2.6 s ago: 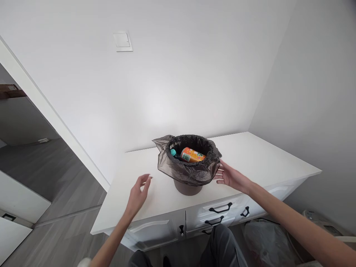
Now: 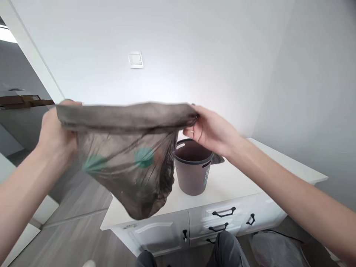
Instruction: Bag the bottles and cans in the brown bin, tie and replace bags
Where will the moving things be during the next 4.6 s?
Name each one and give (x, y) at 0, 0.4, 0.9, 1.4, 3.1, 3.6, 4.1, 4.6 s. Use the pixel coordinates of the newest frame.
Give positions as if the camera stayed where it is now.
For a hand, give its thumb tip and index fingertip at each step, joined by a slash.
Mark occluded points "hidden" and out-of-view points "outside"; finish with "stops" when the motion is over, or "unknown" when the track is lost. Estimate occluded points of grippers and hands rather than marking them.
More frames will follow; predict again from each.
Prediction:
filled gray trash bag: (131, 154) (140, 169) (158, 184) (164, 191) (167, 245) (171, 236) (175, 217) (180, 217)
left hand: (76, 96)/(71, 108) (98, 146)/(89, 148) (105, 166)/(91, 176) (104, 175)/(98, 180) (174, 207)/(169, 210) (173, 209)/(168, 212) (150, 178)/(153, 186) (153, 177)/(150, 184)
right hand: (183, 102)/(189, 107) (178, 151)/(183, 165) (206, 162)/(206, 176) (218, 176)/(216, 187) (162, 212)/(161, 205) (165, 202)/(168, 208) (210, 186)/(208, 182) (219, 191)/(215, 181)

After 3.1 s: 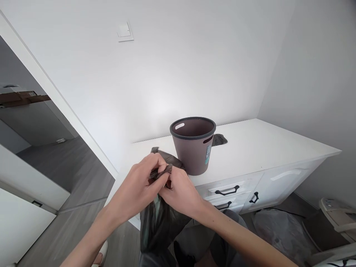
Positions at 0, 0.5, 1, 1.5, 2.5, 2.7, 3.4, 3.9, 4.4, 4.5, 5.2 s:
filled gray trash bag: (161, 219) (166, 210) (171, 192) (177, 192) (175, 192) (173, 191) (175, 188) (178, 196) (176, 195) (177, 196) (179, 200)
left hand: (165, 178)/(158, 181) (167, 184)/(162, 186) (140, 153)/(144, 162) (144, 154)/(141, 159) (143, 145)/(138, 147) (141, 144)/(136, 148) (152, 149)/(156, 165) (177, 159)/(172, 172) (166, 156)/(166, 170) (171, 160)/(169, 177) (177, 175)/(176, 180)
right hand: (154, 186)/(153, 179) (156, 174)/(160, 181) (207, 157)/(205, 156) (218, 164)/(213, 156) (202, 185)/(198, 176) (199, 176)/(192, 169) (190, 148)/(188, 159) (171, 166)/(178, 178) (184, 154)/(179, 163) (180, 156)/(177, 168) (179, 158)/(178, 173)

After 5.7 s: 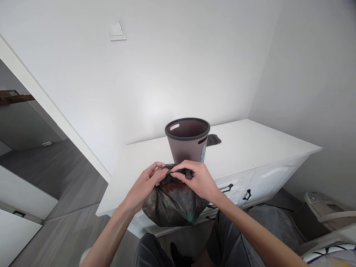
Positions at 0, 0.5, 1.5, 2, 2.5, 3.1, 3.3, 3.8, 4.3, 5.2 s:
filled gray trash bag: (174, 200) (175, 201) (166, 194) (163, 203) (211, 167) (244, 142) (240, 143) (245, 147) stops
empty gray trash bag: (214, 139) (214, 139) (214, 139) (214, 139) (214, 139) (214, 139) (214, 139) (214, 139) (214, 139) (203, 178)
left hand: (167, 167)/(167, 172) (168, 160)/(173, 181) (145, 161)/(150, 168) (154, 164)/(164, 170) (155, 165)/(157, 168) (158, 169)/(158, 172) (157, 170)/(158, 171) (157, 169)/(158, 172) (156, 169)/(157, 172) (178, 180)/(179, 174)
right hand: (173, 173)/(171, 173) (180, 165)/(178, 164) (201, 186)/(192, 176) (164, 184)/(164, 176) unknown

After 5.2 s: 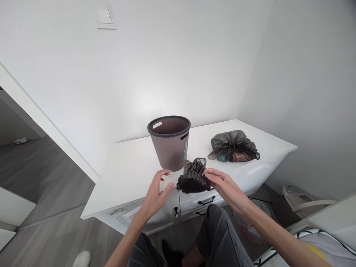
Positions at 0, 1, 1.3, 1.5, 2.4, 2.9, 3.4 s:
empty gray trash bag: (194, 177) (173, 206) (191, 210) (193, 207) (166, 171) (152, 175) (158, 156)
left hand: (169, 179)/(170, 174) (145, 186)/(146, 180) (171, 203)/(180, 194) (183, 202)/(184, 193) (137, 192)/(129, 179) (103, 196)/(99, 191) (107, 155)/(57, 130)
right hand: (206, 175)/(202, 175) (197, 178)/(196, 182) (192, 178)/(192, 182) (201, 176)/(201, 179) (242, 171)/(239, 179) unknown

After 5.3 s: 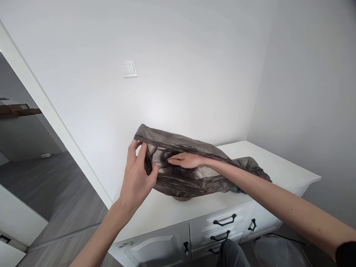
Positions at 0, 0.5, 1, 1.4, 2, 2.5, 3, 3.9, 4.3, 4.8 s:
brown plastic bin: (182, 189) (182, 189) (182, 189) (182, 189) (182, 189) (182, 189) (186, 169) (217, 154) (220, 153) (220, 153)
empty gray trash bag: (184, 165) (183, 162) (185, 158) (187, 163) (182, 166) (181, 170) (187, 160) (217, 145) (220, 146) (220, 146)
left hand: (153, 160)/(153, 138) (164, 162)/(167, 145) unknown

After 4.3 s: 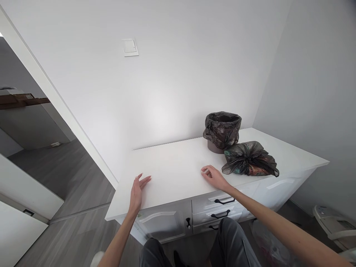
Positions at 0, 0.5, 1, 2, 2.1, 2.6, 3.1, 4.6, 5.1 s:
filled gray trash bag: (249, 159) (249, 159) (246, 158) (197, 170) (197, 167) (201, 165) (189, 167) (184, 176) (183, 177)
plastic bottle with teal cap: hidden hidden hidden hidden hidden hidden hidden (175, 186) (157, 181)
left hand: (136, 178)/(143, 174) (141, 178)/(144, 174) (143, 177)/(145, 174) (143, 178)/(146, 176) (145, 178)/(148, 177) (195, 165)/(201, 165) (166, 157)/(167, 156) (169, 190)/(164, 190) (153, 182)/(149, 185)
right hand: (203, 172)/(202, 171) (211, 175)/(209, 172) (254, 161)/(253, 155) (208, 177)/(204, 169) (208, 181)/(204, 173) (197, 173)/(199, 172) (213, 177)/(217, 180) (224, 168)/(222, 165) (224, 169)/(221, 167)

